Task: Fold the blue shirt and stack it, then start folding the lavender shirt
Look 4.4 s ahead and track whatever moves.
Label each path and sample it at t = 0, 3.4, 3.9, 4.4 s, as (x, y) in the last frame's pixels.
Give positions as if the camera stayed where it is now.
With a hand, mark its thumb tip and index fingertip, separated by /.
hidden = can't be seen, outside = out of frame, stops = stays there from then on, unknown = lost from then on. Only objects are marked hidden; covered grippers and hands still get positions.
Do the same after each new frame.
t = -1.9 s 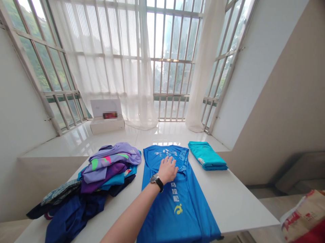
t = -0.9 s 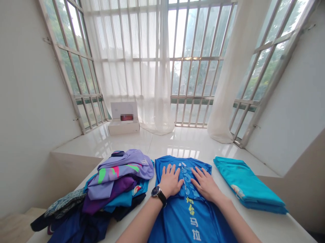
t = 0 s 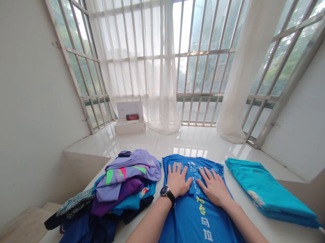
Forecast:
blue printed T-shirt: (199, 209) outside outside outside
right hand: (198, 180)/(200, 169) outside/(245, 227) unknown

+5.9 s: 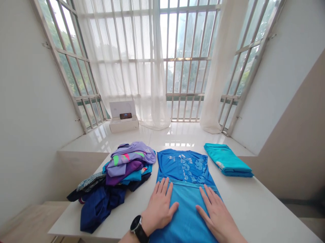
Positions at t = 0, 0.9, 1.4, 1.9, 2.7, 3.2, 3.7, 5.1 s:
blue printed T-shirt: (186, 194) (186, 189) (187, 200) (196, 211) (188, 194) (189, 193) (189, 185) (181, 165)
left hand: (179, 204)/(174, 183) (177, 208)/(173, 183) (159, 239)/(170, 226) (160, 198)/(161, 201) (162, 168)/(161, 171) (166, 170)/(168, 164) (175, 186)/(173, 180) (164, 180)/(167, 182)
right hand: (196, 205)/(199, 188) (203, 208)/(204, 189) unknown

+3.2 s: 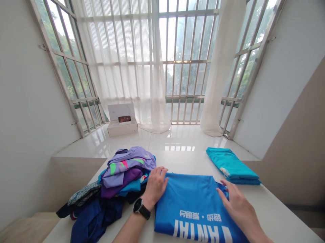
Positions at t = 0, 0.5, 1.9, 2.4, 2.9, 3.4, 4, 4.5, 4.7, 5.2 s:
blue printed T-shirt: (193, 204) (192, 195) (183, 172) (184, 173) (185, 175) (184, 170) (184, 174) (193, 197) (192, 208) (193, 190)
left hand: (167, 179)/(169, 171) (177, 196)/(175, 189) (165, 190)/(168, 192) (172, 186)/(171, 181) (181, 204)/(183, 204) (175, 188)/(176, 185) (183, 202)/(185, 187) (179, 197)/(176, 189) (180, 205)/(176, 193) (180, 196)/(180, 184)
right hand: (216, 188)/(217, 183) (192, 197)/(196, 188) (183, 189)/(181, 186) (183, 179)/(187, 189) (188, 173)/(187, 179) (184, 187)/(179, 184) (190, 185)/(188, 176) (189, 214)/(186, 210) (192, 221)/(187, 212) (189, 199)/(193, 184)

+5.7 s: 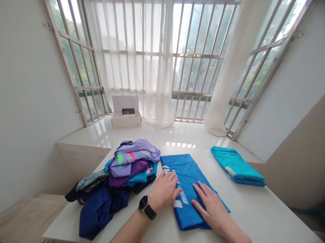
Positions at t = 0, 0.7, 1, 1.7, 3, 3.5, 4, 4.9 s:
left hand: (182, 189)/(180, 181) (196, 231)/(193, 204) (187, 226)/(182, 203) (197, 222)/(189, 203) (189, 186)/(183, 198) (188, 182)/(188, 184) (193, 192)/(194, 192) (194, 210)/(201, 205)
right hand: (192, 199)/(193, 184) (219, 223)/(212, 210) (217, 226)/(207, 214) (216, 220)/(210, 214) (204, 227)/(200, 222) (201, 215)/(198, 213) (200, 218)/(197, 219) (204, 208)/(206, 216)

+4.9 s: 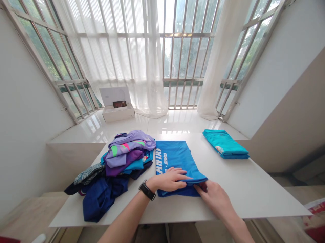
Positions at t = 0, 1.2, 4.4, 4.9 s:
left hand: (187, 185)/(193, 181) (182, 196)/(184, 191) unknown
right hand: (196, 183)/(199, 189) (195, 195)/(193, 187) unknown

